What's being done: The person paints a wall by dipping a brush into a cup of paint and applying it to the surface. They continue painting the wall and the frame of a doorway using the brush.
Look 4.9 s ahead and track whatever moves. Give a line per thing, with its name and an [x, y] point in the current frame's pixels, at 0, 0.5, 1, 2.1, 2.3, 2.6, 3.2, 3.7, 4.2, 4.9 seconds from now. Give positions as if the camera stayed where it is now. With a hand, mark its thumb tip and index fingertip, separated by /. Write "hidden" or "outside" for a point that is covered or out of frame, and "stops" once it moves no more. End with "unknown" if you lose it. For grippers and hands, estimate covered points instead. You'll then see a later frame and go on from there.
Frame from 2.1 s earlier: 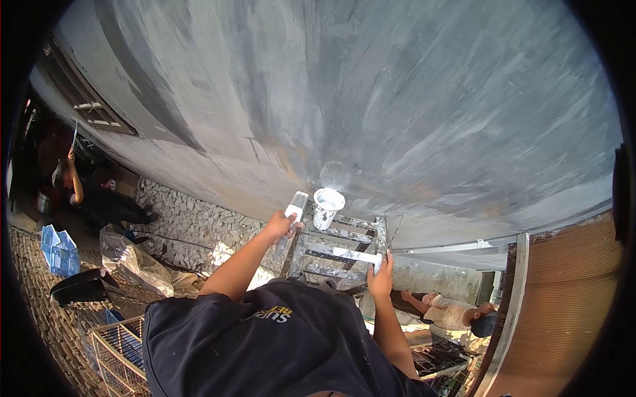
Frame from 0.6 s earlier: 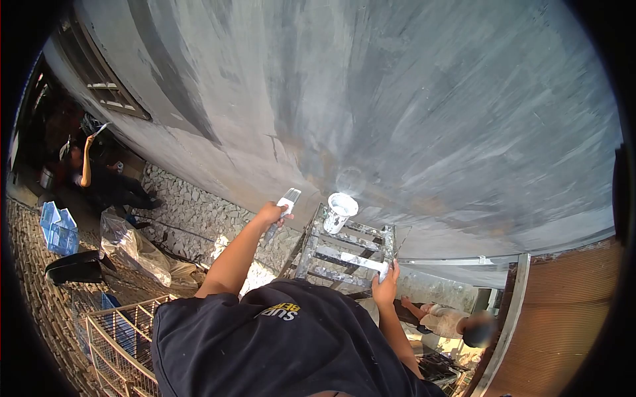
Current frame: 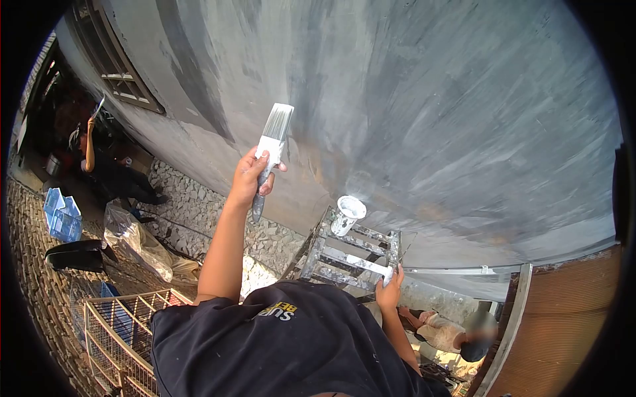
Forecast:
paintbrush: [269, 152] [294, 207] [281, 161] [315, 207] [316, 197] [307, 209] [355, 196] [349, 185] [334, 195] [279, 188]
left hand: [268, 153]/[276, 151] [298, 205]/[297, 208] [280, 162]/[285, 161] [318, 207]/[313, 209] [319, 197]/[317, 199] [310, 210]/[308, 212] [347, 191]/[346, 190] [351, 207]/[351, 205] [323, 199]/[324, 194] [279, 198]/[278, 198]

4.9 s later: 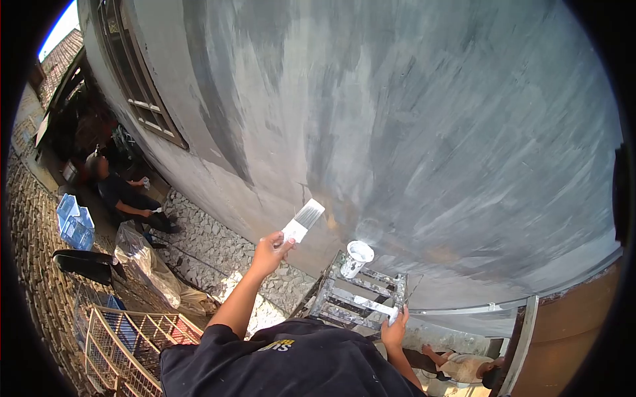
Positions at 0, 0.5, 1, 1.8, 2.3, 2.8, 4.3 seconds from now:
paintbrush: [294, 231] [271, 195] [248, 164] [208, 113] [209, 110] [209, 117] [218, 157]
left hand: [294, 240]/[292, 241] [273, 203]/[274, 203] [248, 172]/[254, 176] [207, 119]/[216, 124] [207, 115]/[216, 118] [209, 121]/[217, 128] [215, 155]/[215, 171]

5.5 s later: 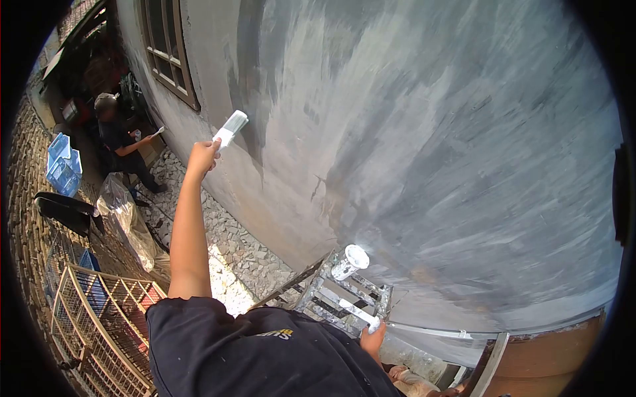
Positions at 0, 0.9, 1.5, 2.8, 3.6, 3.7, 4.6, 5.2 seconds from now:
paintbrush: [224, 138] [222, 126] [218, 105] [213, 69] outside [219, 14] outside hidden
left hand: [220, 138]/[221, 150] [217, 128]/[220, 136] [215, 106]/[212, 118] [210, 72]/[210, 84] outside [215, 13]/[216, 26] outside unknown
right hand: [366, 328]/[382, 320] [366, 328]/[382, 320] [366, 328]/[382, 320] [365, 329]/[382, 321] [365, 329]/[380, 321] [366, 329]/[382, 322] [358, 321]/[359, 318] [373, 303]/[382, 295]

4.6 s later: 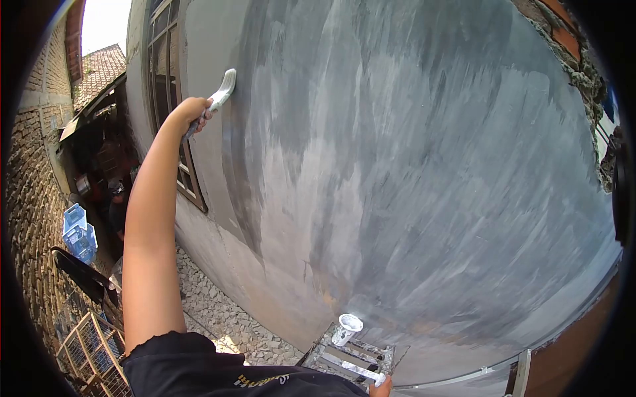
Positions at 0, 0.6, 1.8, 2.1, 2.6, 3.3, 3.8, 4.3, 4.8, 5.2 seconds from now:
paintbrush: [216, 100] [210, 26] [211, 26] [217, 33] [255, 168] [363, 339] [368, 346] [395, 328] [387, 339] [376, 342]
white plastic paint cup: [347, 329] [347, 329] [347, 329] [347, 329] [347, 329] [347, 329] [347, 329] [347, 329] [348, 326] [357, 341]
left hand: [212, 101]/[214, 112] [205, 27]/[205, 39] [214, 30]/[208, 45] [209, 45]/[202, 46] [247, 169]/[244, 156] [353, 343]/[350, 347] [355, 354]/[352, 359] [337, 346]/[332, 335] [354, 335]/[346, 317] [358, 351]/[359, 333]
right hand: [363, 378]/[364, 376] [372, 358]/[379, 351] [373, 384]/[386, 377] [382, 378]/[395, 369] [485, 346]/[509, 344] [368, 361]/[367, 345] [370, 360]/[372, 344] [389, 328]/[395, 318] [381, 338]/[387, 331] [370, 341]/[375, 334]

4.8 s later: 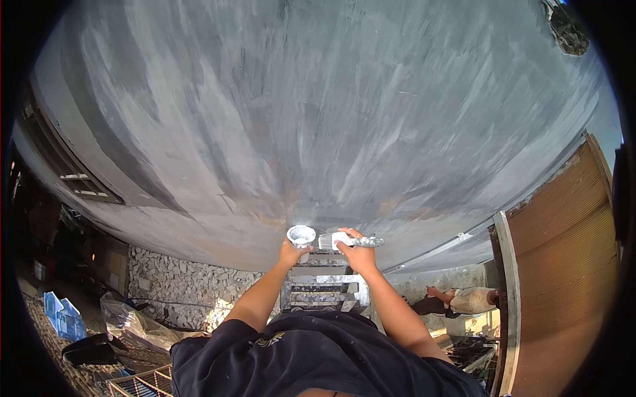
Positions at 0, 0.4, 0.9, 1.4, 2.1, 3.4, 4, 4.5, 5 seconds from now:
paintbrush: [344, 241] [334, 249] [348, 247] [395, 236] [485, 152] hidden hidden [556, 134] [591, 82]
white plastic paint cup: [301, 240] [316, 253] [311, 247] [296, 245] [295, 261] [302, 265] [306, 268] [302, 271] [299, 275]
left hand: [311, 247]/[295, 231] [322, 263]/[314, 244] [320, 257]/[308, 240] [306, 255]/[292, 237] [306, 268]/[291, 249] [311, 275]/[298, 255] [312, 274]/[301, 254] unknown
right hand: [337, 243]/[340, 232] [327, 251]/[329, 240] [344, 248]/[348, 239] [392, 235]/[399, 223] [487, 164]/[478, 156] unknown

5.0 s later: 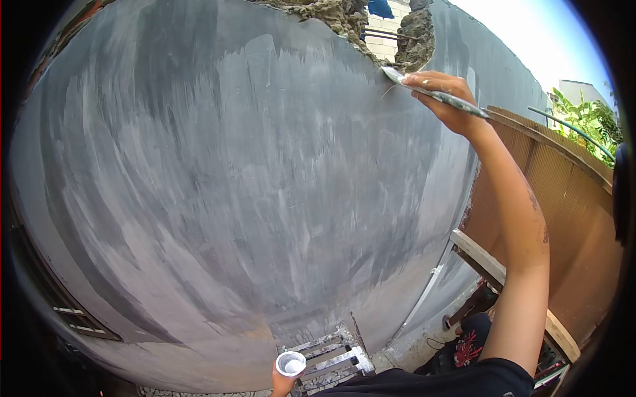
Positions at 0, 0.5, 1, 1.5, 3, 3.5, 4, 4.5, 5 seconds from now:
paintbrush: [422, 88] [377, 122] [338, 268] [309, 249] [292, 142] [293, 256] [290, 70] outside [348, 97]
white plastic paint cup: [290, 364] [295, 363] [291, 365] [287, 366] [254, 343] [263, 353] [269, 357] [259, 355] [272, 367]
left hand: [306, 371]/[288, 358] [310, 370]/[292, 357] [305, 371]/[287, 358] [301, 372]/[281, 359] [272, 349]/[249, 337] [281, 361]/[260, 347] [285, 361]/[262, 350] [275, 361]/[254, 348] [288, 373]/[269, 361]
right hand: [415, 94]/[406, 83] [367, 127]/[348, 118] [343, 263]/[325, 269] [318, 255]/[300, 258] [282, 147]/[268, 137] [296, 258]/[272, 261] [299, 68]/[265, 72] outside [333, 112]/[312, 102]

